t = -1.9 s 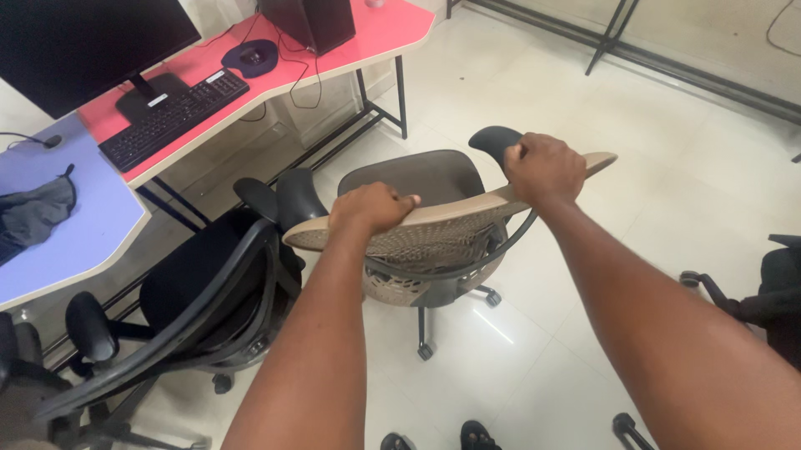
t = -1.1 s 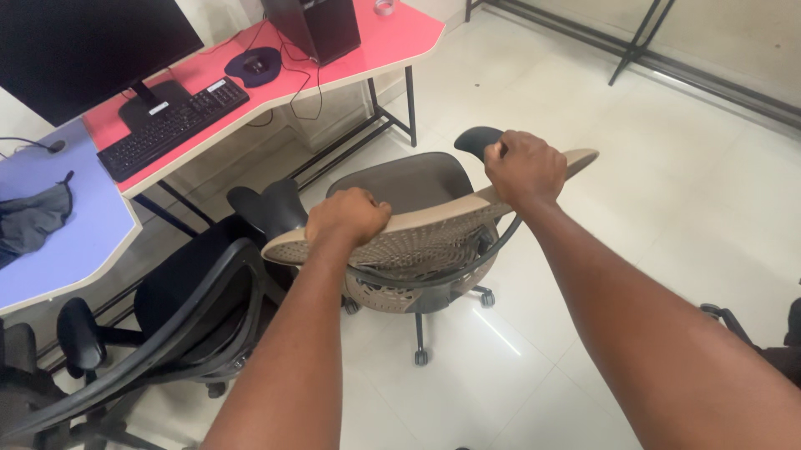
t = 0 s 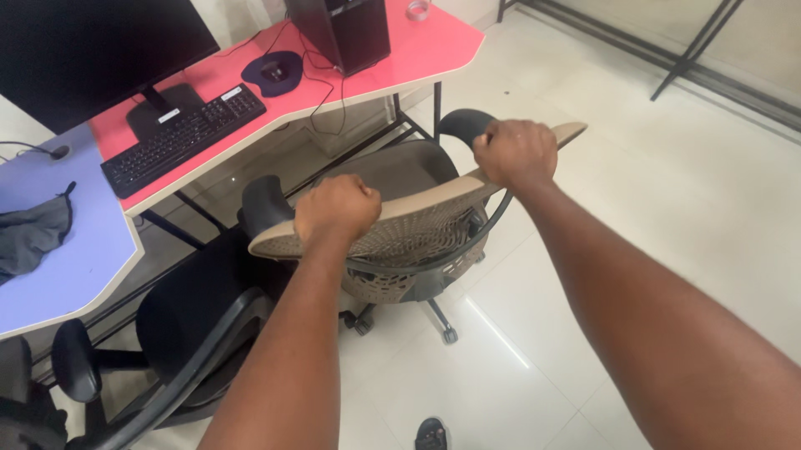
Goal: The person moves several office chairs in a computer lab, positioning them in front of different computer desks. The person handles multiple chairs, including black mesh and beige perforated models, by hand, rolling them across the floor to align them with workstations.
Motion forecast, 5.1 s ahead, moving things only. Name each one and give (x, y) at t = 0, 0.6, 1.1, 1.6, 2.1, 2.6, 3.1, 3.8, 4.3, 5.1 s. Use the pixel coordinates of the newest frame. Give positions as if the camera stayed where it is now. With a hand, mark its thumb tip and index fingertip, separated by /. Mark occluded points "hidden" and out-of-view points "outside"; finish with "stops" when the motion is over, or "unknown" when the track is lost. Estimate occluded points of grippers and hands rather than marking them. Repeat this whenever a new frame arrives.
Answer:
beige perforated office chair: (400, 225) (374, 197) (367, 177) (361, 168) (354, 165) (354, 169) (355, 170) (367, 176) (367, 176) hidden
left hand: (367, 191)/(359, 194) (364, 146)/(358, 154) (328, 131)/(322, 138) (323, 123)/(316, 131) (329, 128)/(321, 137) (331, 128)/(326, 138) (342, 132)/(341, 143) (447, 156)/(451, 149) (760, 246)/(750, 243) outside
right hand: (483, 138)/(491, 143) (466, 98)/(475, 106) (437, 86)/(447, 94) (430, 81)/(440, 89) (420, 82)/(437, 94) (423, 94)/(441, 96) (431, 119)/(436, 117) (590, 201)/(600, 166) outside outside

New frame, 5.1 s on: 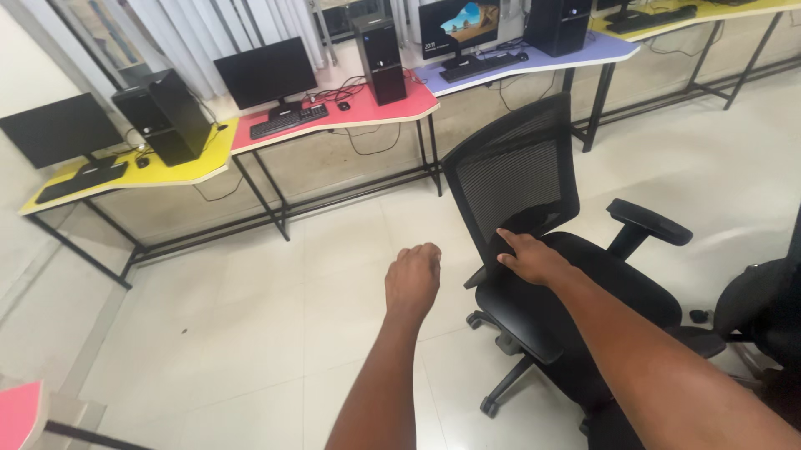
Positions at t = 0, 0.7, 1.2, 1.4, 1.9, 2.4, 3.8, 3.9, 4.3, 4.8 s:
black mesh office chair: (557, 256) (557, 256) (551, 247) (554, 246) (526, 261) (496, 260) (396, 272) (391, 277) (371, 282) (353, 282)
left hand: (435, 256)/(434, 258) (429, 176)/(429, 179) (454, 129)/(453, 135) (452, 134)/(451, 140) (440, 145)/(438, 147) (431, 181)/(423, 191) (351, 218)/(346, 228) (343, 221)/(338, 231) (323, 228)/(316, 241) (288, 222)/(289, 236)
right hand: (500, 258)/(502, 229) (458, 201)/(462, 179) (451, 153)/(493, 149) (448, 155)/(490, 150) (412, 199)/(428, 182) (413, 232)/(412, 231) (421, 200)/(428, 204) (418, 203)/(420, 208) (399, 193)/(398, 197) (369, 185)/(371, 192)

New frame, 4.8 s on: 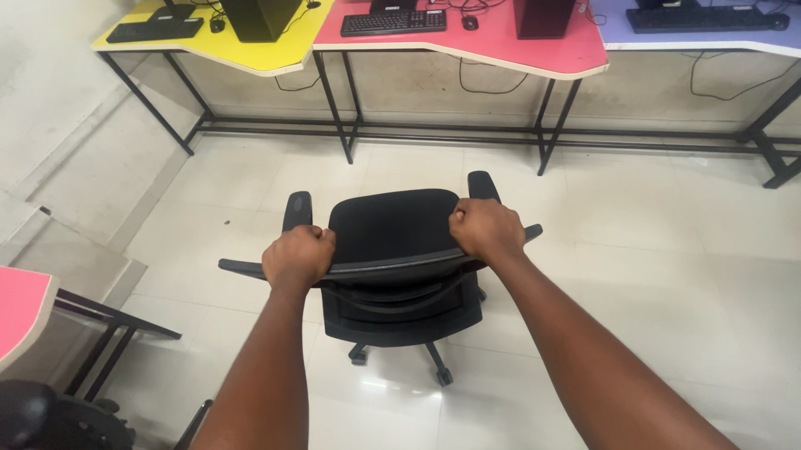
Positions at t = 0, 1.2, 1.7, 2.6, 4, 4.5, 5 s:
black mesh office chair: (396, 271) (283, 210) (250, 182) (195, 149) (122, 125) (123, 122) (129, 122)
left hand: (326, 231)/(324, 244) (226, 179)/(230, 197) (191, 156)/(195, 175) (127, 131)/(133, 149) (31, 101)/(39, 120) (50, 91)/(58, 118) (50, 84)/(56, 102)
right hand: (461, 215)/(459, 221) (349, 164)/(355, 167) (306, 147)/(317, 150) (236, 119)/(251, 123) (154, 104)/(173, 108) (160, 116)/(173, 120) (160, 121)/(168, 123)

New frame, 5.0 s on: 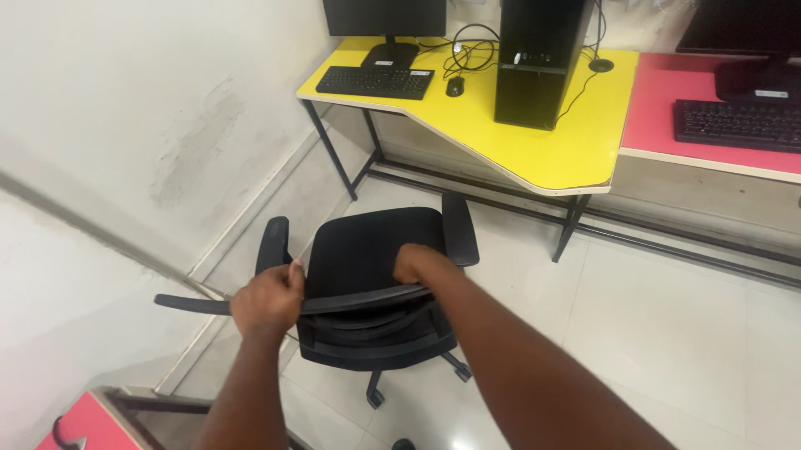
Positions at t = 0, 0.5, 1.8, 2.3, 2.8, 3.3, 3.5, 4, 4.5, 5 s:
black mesh office chair: (373, 295) (354, 263) (336, 208) (339, 199) (343, 208) (357, 205) (366, 199) (370, 184) stops
left hand: (298, 262)/(295, 275) (261, 222)/(263, 239) (225, 138)/(223, 153) (234, 127)/(231, 140) (234, 143)/(240, 158) (258, 136)/(260, 156) (290, 139)/(291, 159) (300, 122)/(300, 141) (293, 109)/(294, 131) (313, 135)/(304, 137)
right hand: (402, 279)/(406, 273) (354, 245)/(366, 244) (264, 165)/(294, 181) (283, 150)/(307, 167) (321, 186)/(331, 197) (314, 155)/(326, 166) (356, 143)/(369, 153) (366, 117)/(373, 129) (358, 105)/(368, 116) (343, 131)/(346, 127)

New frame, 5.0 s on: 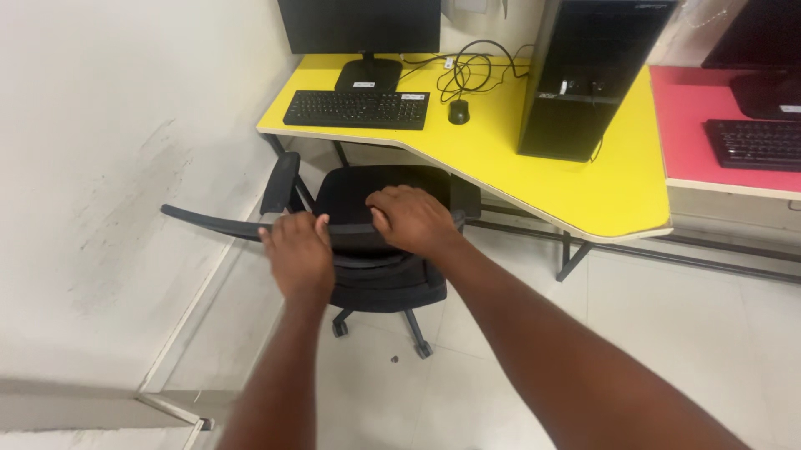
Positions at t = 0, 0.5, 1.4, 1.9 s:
left hand: (324, 216)/(309, 217) (392, 243)/(380, 245) outside outside
right hand: (373, 212)/(371, 201) (493, 262)/(494, 239) outside outside

